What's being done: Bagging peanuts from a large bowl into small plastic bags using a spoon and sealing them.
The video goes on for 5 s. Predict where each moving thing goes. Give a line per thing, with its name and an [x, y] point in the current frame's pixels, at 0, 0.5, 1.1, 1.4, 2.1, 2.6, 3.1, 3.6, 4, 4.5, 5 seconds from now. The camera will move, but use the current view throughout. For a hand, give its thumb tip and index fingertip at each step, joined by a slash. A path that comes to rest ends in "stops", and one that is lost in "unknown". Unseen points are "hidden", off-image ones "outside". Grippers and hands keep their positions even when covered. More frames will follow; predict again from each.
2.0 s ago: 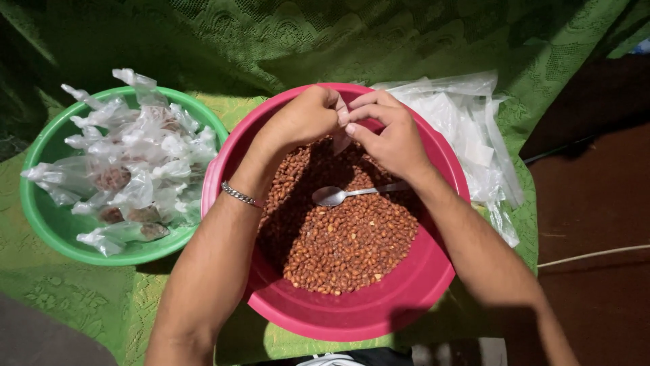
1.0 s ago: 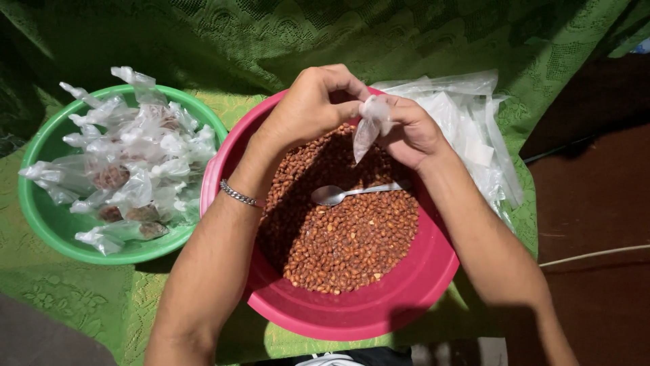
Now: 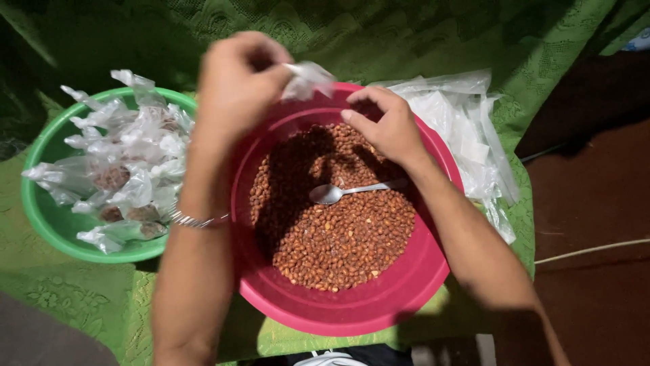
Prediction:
small knotted plastic bag of peanuts: [307, 81] [119, 177] hidden hidden hidden hidden hidden hidden hidden hidden hidden
small clear plastic peanut bag: hidden hidden hidden hidden hidden [490, 159] [479, 132] [361, 82] [330, 93] [365, 120] [349, 118]
left hand: [282, 73]/[291, 69] [110, 157]/[104, 149] [382, 89]/[387, 71] [351, 99]/[359, 85] [371, 107]/[373, 90] [366, 106]/[369, 88] [367, 100]/[370, 91] [352, 50]/[342, 76] [314, 37]/[310, 54] [331, 128]/[349, 73] [370, 93]/[369, 86]
right hand: [347, 114]/[349, 105] [348, 108]/[349, 105] [363, 109]/[360, 106] [384, 82]/[383, 78] [502, 204]/[508, 201] [487, 187]/[493, 190] [511, 134]/[513, 137] [380, 80]/[386, 87] [351, 137]/[349, 109] [388, 119]/[385, 85] [352, 139]/[354, 139]

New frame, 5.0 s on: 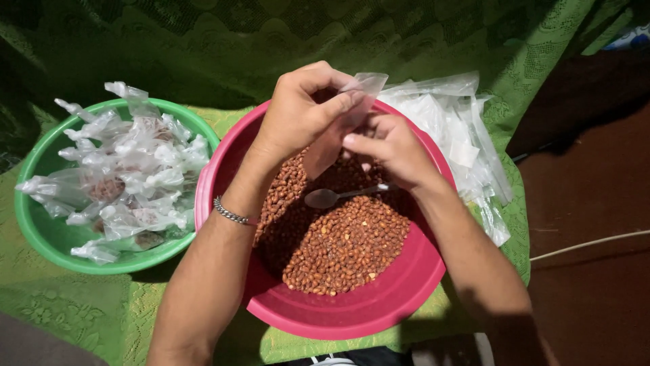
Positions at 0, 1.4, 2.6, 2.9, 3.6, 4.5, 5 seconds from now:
small clear plastic peanut bag: [340, 122] [333, 118] [334, 133] [335, 134] [346, 165] [361, 170] [357, 156]
metal spoon: [343, 195] [336, 196] [331, 246] [342, 219] [431, 161] [423, 160] [424, 135]
left hand: [359, 97]/[357, 91] [344, 93]/[337, 96] [346, 107]/[346, 109] [347, 113]/[344, 115] [366, 144]/[359, 150] [366, 154]/[372, 158] [372, 138]/[377, 142]
right hand: [344, 142]/[345, 143] [368, 186]/[362, 193] [345, 228]/[355, 231] [359, 211]/[363, 211] [457, 163]/[467, 167] [443, 160]/[465, 155] [463, 137]/[467, 132]

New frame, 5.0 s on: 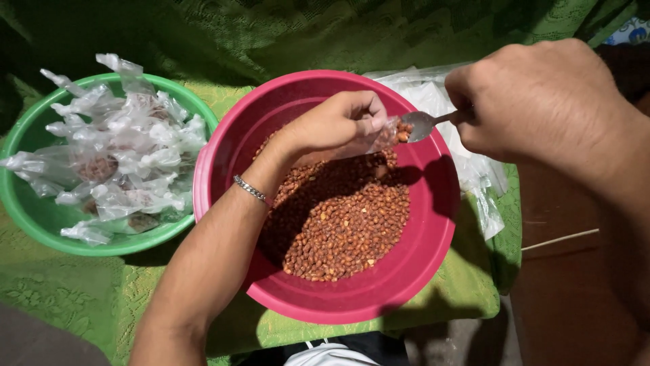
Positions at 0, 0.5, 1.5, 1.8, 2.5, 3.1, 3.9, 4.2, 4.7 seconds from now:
small clear plastic peanut bag: [361, 142] [360, 128] [342, 113] [345, 114] [366, 105] [341, 75] [344, 84] [349, 101] [361, 146]
metal spoon: [433, 121] [442, 93] [443, 58] [412, 48] [434, 34] [403, 59] [327, 225] [328, 232] [422, 190]
left hand: [376, 124]/[382, 128] [377, 109]/[381, 107] [357, 53]/[360, 50] [366, 61]/[366, 59] [370, 61]/[371, 67] [340, 39]/[341, 39] [350, 49]/[348, 50] [364, 68]/[363, 70] [385, 128]/[382, 125]
right hand: [472, 124]/[476, 120] [486, 105]/[492, 89] [471, 64]/[497, 69] [402, 94]/[409, 76] [402, 70]/[408, 72] [419, 68]/[404, 82] [333, 217]/[360, 222] [335, 220]/[340, 223] [451, 188]/[457, 199]

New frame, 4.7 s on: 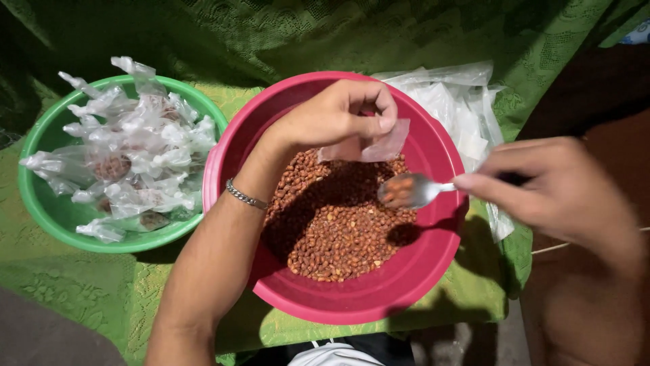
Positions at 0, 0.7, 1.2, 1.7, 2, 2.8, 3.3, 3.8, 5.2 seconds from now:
small clear plastic peanut bag: [368, 145] [388, 150] [392, 152] [390, 151] [383, 145] [367, 107] [349, 86] [360, 94] [346, 123]
metal spoon: [429, 189] [500, 153] [496, 145] [480, 136] [470, 120] [434, 146] [328, 186] [341, 178] [341, 178]
left hand: [392, 128]/[390, 125] [413, 129]/[409, 126] [416, 130]/[411, 129] [415, 129]/[410, 129] [413, 120]/[408, 121] [381, 68]/[375, 71] [364, 44]/[357, 51] [375, 64]/[371, 65] [343, 118]/[334, 135]
right hand: [458, 188]/[464, 199] [528, 141]/[565, 174] [521, 132]/[578, 170] [504, 125]/[542, 142] [486, 104]/[556, 120] [456, 138]/[518, 158] [348, 172]/[346, 170] [354, 112]/[363, 123] [345, 134]/[339, 124]

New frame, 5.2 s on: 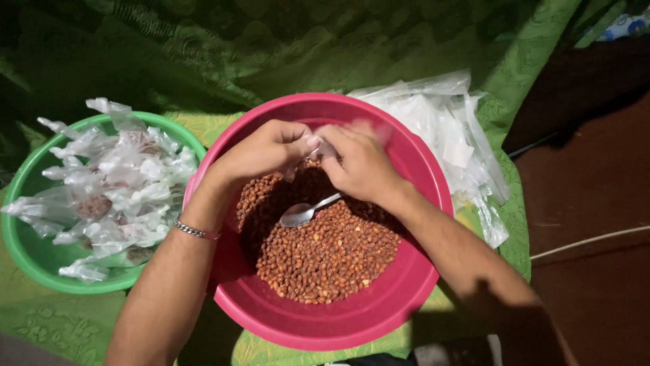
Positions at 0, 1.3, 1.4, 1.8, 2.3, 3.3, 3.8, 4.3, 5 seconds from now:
small clear plastic peanut bag: [323, 145] [339, 176] [341, 179] [334, 162] [312, 139] [335, 143] [334, 151] [325, 145] [252, 101]
left hand: [319, 141]/[311, 157] [326, 182]/[328, 177] [332, 180]/[326, 173] [321, 161]/[321, 163] [323, 127]/[318, 127] [323, 123]/[337, 124] [333, 142]/[336, 133] [315, 126]/[315, 119] [222, 77]/[224, 77]
right hand: [322, 156]/[315, 146] [341, 162]/[349, 175] [339, 165]/[346, 178] [331, 151]/[333, 158] [315, 146]/[317, 148] [338, 132]/[337, 133] [336, 137]/[336, 137] [330, 146]/[331, 145] [330, 141]/[333, 140]

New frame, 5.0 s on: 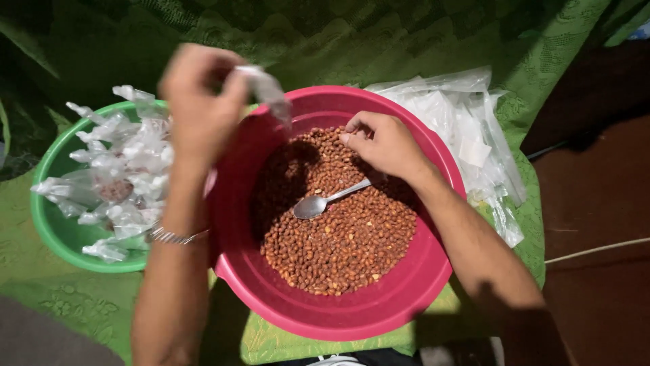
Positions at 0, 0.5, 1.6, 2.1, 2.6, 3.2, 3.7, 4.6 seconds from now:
small clear plastic peanut bag: [268, 96] [57, 208] hidden hidden hidden hidden hidden hidden
empty narrow clear plastic bag: hidden hidden hidden [505, 153] [501, 148] [500, 79] [364, 138] [359, 126]
left hand: [240, 71]/[242, 70] [13, 195]/[20, 203] [361, 138]/[360, 123] [352, 129]/[356, 115] [353, 126]/[353, 120] [353, 124]/[352, 116] [362, 104]/[366, 125] [357, 98]/[354, 95]
right hand: [343, 138]/[346, 137] [337, 140]/[340, 143] [363, 123]/[359, 118] [502, 118]/[504, 117] [506, 161]/[509, 155] [515, 124]/[515, 110] [380, 153]/[364, 135] [363, 152]/[358, 136]

